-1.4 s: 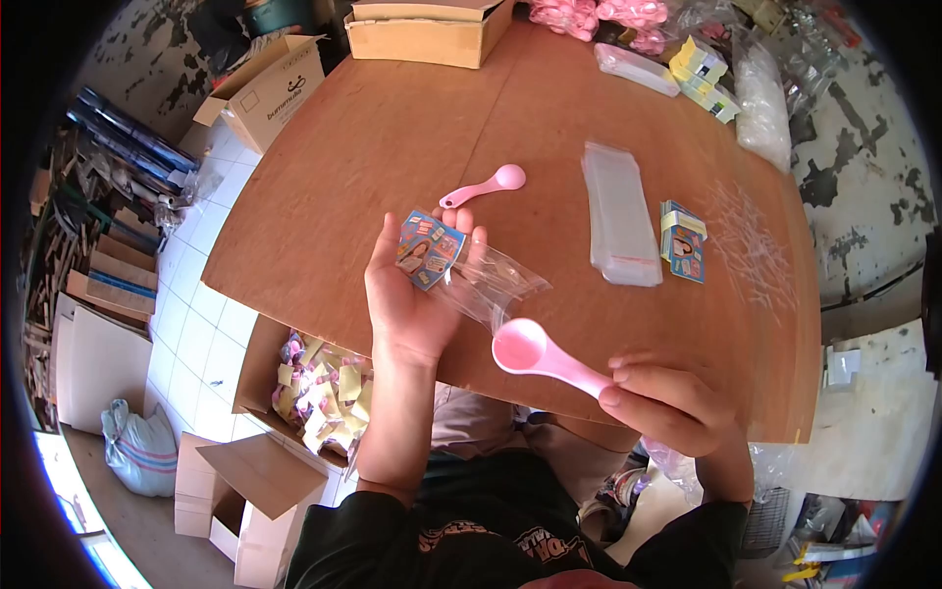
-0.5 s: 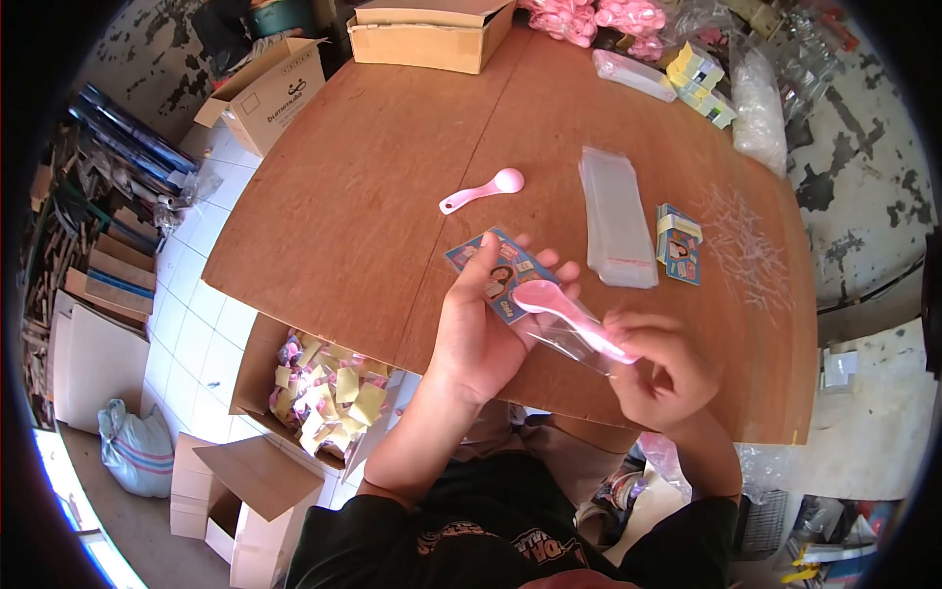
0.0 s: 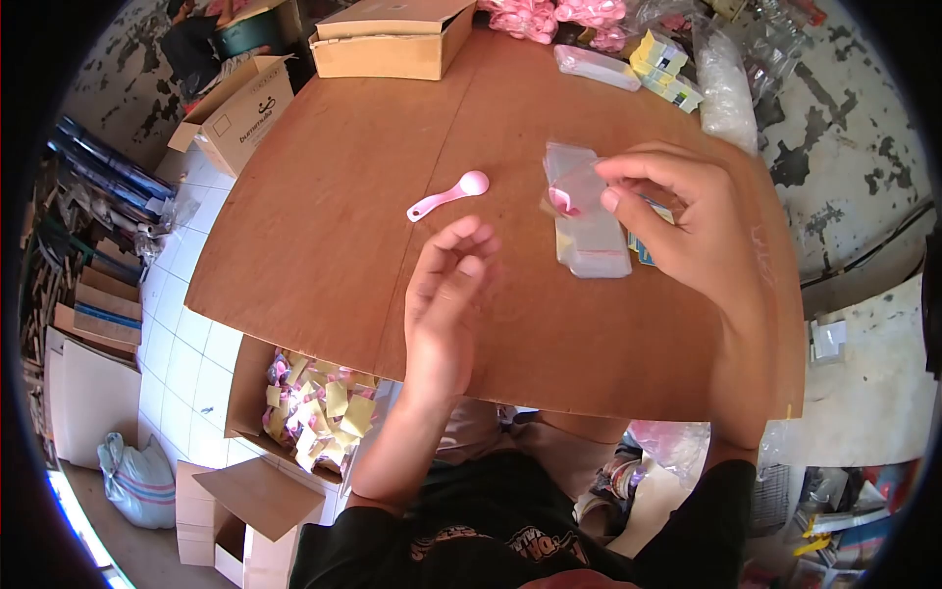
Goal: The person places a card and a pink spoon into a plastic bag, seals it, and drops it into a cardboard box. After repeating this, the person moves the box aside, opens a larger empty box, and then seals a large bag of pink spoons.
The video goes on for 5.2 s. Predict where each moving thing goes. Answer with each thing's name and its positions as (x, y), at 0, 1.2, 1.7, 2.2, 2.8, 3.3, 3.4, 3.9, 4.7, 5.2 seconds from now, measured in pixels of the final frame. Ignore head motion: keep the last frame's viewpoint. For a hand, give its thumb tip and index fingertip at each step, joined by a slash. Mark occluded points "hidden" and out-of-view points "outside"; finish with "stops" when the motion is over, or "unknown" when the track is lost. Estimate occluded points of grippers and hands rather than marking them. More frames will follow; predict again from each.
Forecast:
pink plastic spoon: (562, 202) hidden (539, 291) (551, 289) (558, 285) (550, 287) (553, 285) (549, 291) (536, 299) (532, 304)
blue picture card with yellow back: hidden (565, 383) (544, 330) (557, 322) (562, 321) (561, 323) (566, 327) (561, 351) (546, 356) (539, 359)
clear plastic bag: (577, 191) (610, 329) (552, 282) (574, 283) (580, 281) (563, 302) (567, 307) (564, 331) (551, 334) (544, 336)
left hand: (474, 260)/(471, 218) (564, 316)/(591, 286) (511, 264)/(514, 224) (542, 263)/(546, 246) (555, 256)/(562, 244) (542, 274)/(553, 244) (548, 278)/(563, 256) (534, 279)/(551, 263) (510, 285)/(530, 284) (536, 319)/(530, 287)
right hand: (613, 196)/(608, 173) (656, 271)/(658, 277) (722, 226)/(718, 221) (760, 201)/(747, 185) (643, 292)/(633, 246) (592, 288)/(581, 276) (601, 287)/(591, 273) (608, 291)/(599, 279) (612, 301)/(593, 300) (573, 331)/(586, 305)

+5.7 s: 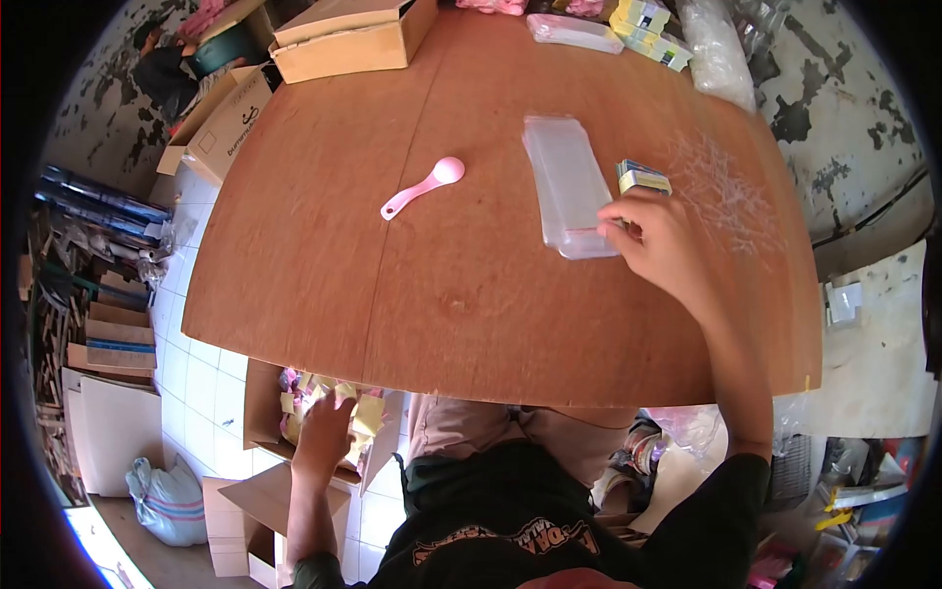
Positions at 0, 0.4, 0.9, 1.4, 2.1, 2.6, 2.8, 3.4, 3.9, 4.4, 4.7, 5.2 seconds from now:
blue picture card with yellow back: hidden hidden hidden hidden hidden hidden hidden (664, 213) (587, 284) (558, 283) (534, 291) (517, 302)
clear plastic bag: (568, 187) (572, 189) (560, 221) (467, 232) (542, 260) (516, 273) (484, 297) (466, 266) (471, 261) (474, 258) (500, 271) (510, 282)
clear plastic bag: hidden hidden hidden hidden (587, 279) (566, 167) (573, 184) stops
left hand: (348, 430)/(349, 404) (477, 492)/(494, 472) (538, 306)/(539, 258) (490, 281)/(494, 238) (563, 306)/(549, 258) (534, 323)/(523, 272) (498, 316)/(483, 254) (457, 262)/(461, 229) (471, 255)/(475, 228) (478, 254)/(483, 222) (515, 267)/(540, 242) (487, 255)/(492, 217)
right hand: (604, 228)/(607, 216) (599, 201)/(601, 195) (606, 261)/(605, 258) (639, 254)/(649, 235) (581, 230)/(571, 237) (580, 143)/(591, 148) (613, 167)/(619, 144) (690, 231)/(690, 217) (627, 331)/(631, 307) (589, 335)/(595, 311) (567, 337)/(574, 318) (571, 337)/(590, 292)

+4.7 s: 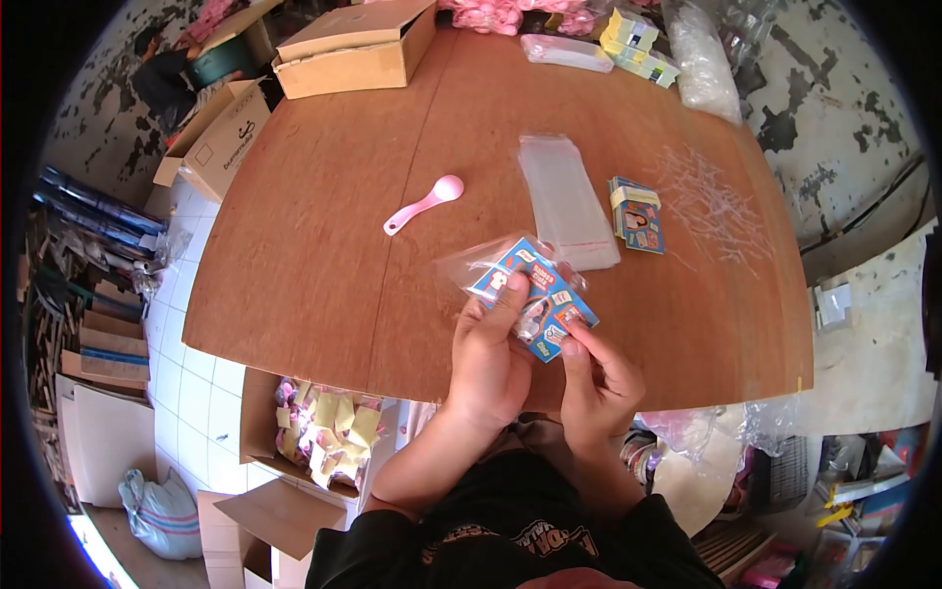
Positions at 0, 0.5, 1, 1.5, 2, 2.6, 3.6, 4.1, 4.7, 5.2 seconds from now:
pink plastic spoon: (425, 202) (425, 202) (425, 202) (425, 202) (425, 202) (425, 202) (472, 300) (507, 347) (497, 338) (490, 345)
blue picture card with yellow back: (534, 299) (520, 309) (513, 293) (507, 314) (478, 315) (336, 322) (340, 285) (354, 286) (374, 283) (383, 285)
clear plastic bag: (503, 280) (512, 290) (510, 290) (502, 313) (482, 322) (378, 347) (367, 298) (404, 300) (416, 301) (428, 304)
left hand: (518, 277)/(539, 254) (492, 266)/(495, 231) (527, 293)/(541, 263) (497, 300)/(507, 250) (487, 310)/(489, 262) (333, 307)/(344, 271) (320, 260)/(336, 243) (319, 256)/(336, 249) (343, 255)/(364, 241) (355, 258)/(379, 239)
right hand: (566, 342)/(572, 324) (570, 341)/(586, 299) (555, 338)/(568, 315) (558, 346)/(566, 302) (528, 360)/(530, 341) (449, 354)/(430, 338) (473, 333)/(461, 330) (536, 376)/(534, 379) (525, 371)/(526, 366) (515, 392)/(508, 388)

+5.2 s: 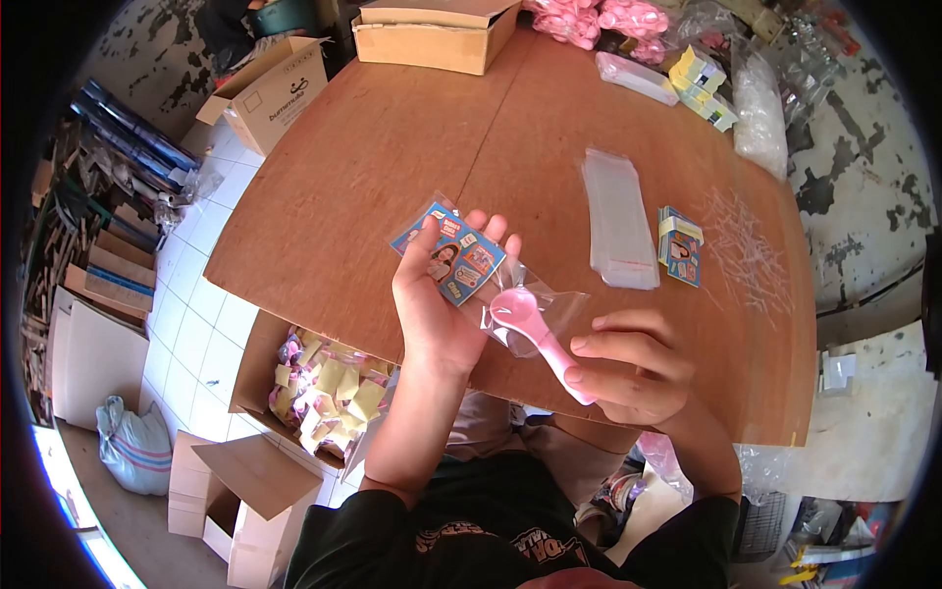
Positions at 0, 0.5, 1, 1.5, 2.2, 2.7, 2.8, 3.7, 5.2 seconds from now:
pink plastic spoon: (540, 336) (538, 314) (611, 272) (598, 286) (576, 308) (604, 286) (628, 273) (579, 295) hidden
blue picture card with yellow back: (450, 255) (493, 269) hidden hidden (609, 346) (626, 323) (653, 308) (577, 371) hidden
clear plastic bag: (492, 283) (515, 298) (636, 264) (629, 331) (626, 311) (637, 296) (662, 283) (584, 358) hidden
left hand: (429, 222)/(456, 209) (468, 232)/(512, 235) (599, 281)/(580, 202) (613, 311)/(624, 280) (584, 292)/(597, 256) (625, 271)/(636, 253) (620, 279)/(611, 202) (564, 289)/(585, 283) (316, 386)/(278, 378)
right hand: (566, 382)/(567, 376) (562, 362)/(564, 345) (666, 258)/(653, 246) (663, 298)/(665, 275) (788, 246)/(777, 226) (664, 294)/(661, 251) (691, 273)/(689, 261) (637, 303)/(628, 290) (621, 394)/(628, 365)

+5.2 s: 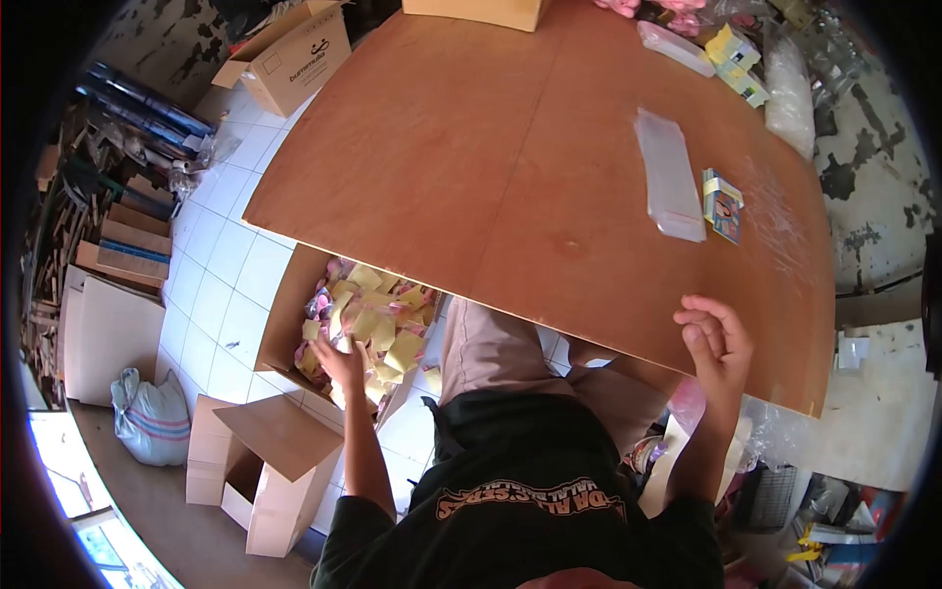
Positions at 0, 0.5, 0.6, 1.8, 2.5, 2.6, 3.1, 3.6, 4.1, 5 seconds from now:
cardboard box of packaged spoons: (361, 330) (361, 330) (361, 330) (361, 330) (361, 330) (361, 330) (361, 330) (336, 335) (302, 331) (288, 258)
left hand: (353, 335)/(313, 328) (355, 315)/(331, 347) (354, 304)/(333, 331) unknown
right hand: (688, 327)/(693, 301) (524, 380)/(502, 301) (520, 363)/(496, 293) (511, 319)/(501, 278) (518, 315)/(499, 277) (517, 317)/(498, 279) (524, 320)/(500, 277) (526, 321)/(502, 276) (530, 308)/(504, 279) (518, 309)/(500, 274)

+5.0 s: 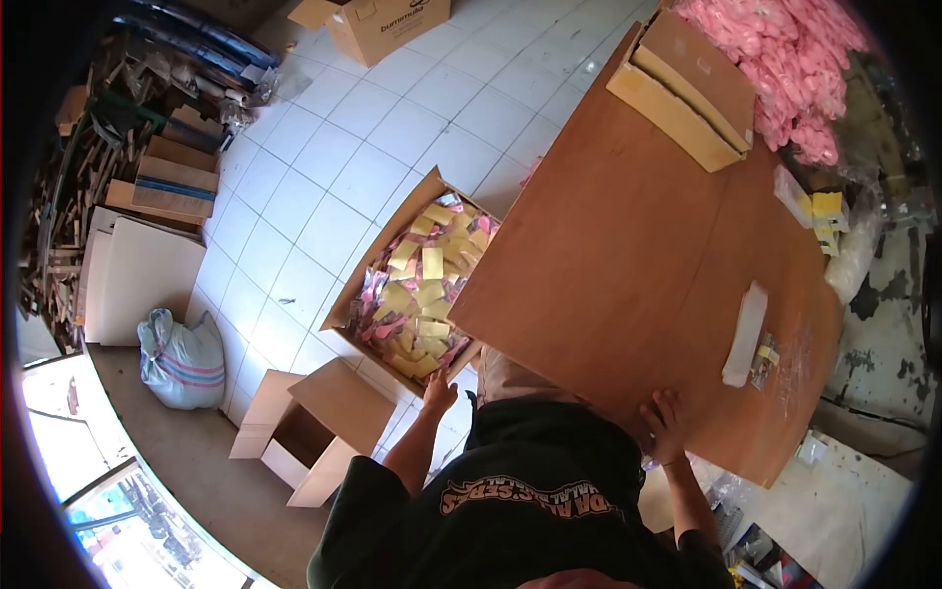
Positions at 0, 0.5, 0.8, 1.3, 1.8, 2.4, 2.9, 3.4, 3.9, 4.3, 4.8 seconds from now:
cardboard box of packaged spoons: (419, 287) (413, 290) (413, 290) (413, 290) (413, 290) (403, 299) (396, 312) (397, 312) (395, 311) (396, 310) (396, 326)
left hand: (456, 383)/(447, 366) (401, 410)/(398, 404) (386, 415)/(388, 414) (384, 382)/(383, 374) (388, 394)/(385, 386) (396, 393)/(386, 379) (405, 387)/(399, 377) (396, 379)/(380, 365) (395, 385)/(378, 371) (391, 386)/(378, 370) (388, 395)/(369, 379)
right hand: (642, 424)/(643, 408) (653, 427)/(646, 408) (655, 427)/(648, 409) (655, 425)/(647, 408) (655, 425)/(646, 407) (466, 405)/(470, 404) (454, 351)/(463, 348) (467, 346)/(473, 347) (509, 350)/(513, 352) (489, 356)/(490, 350) (526, 384)/(529, 387)

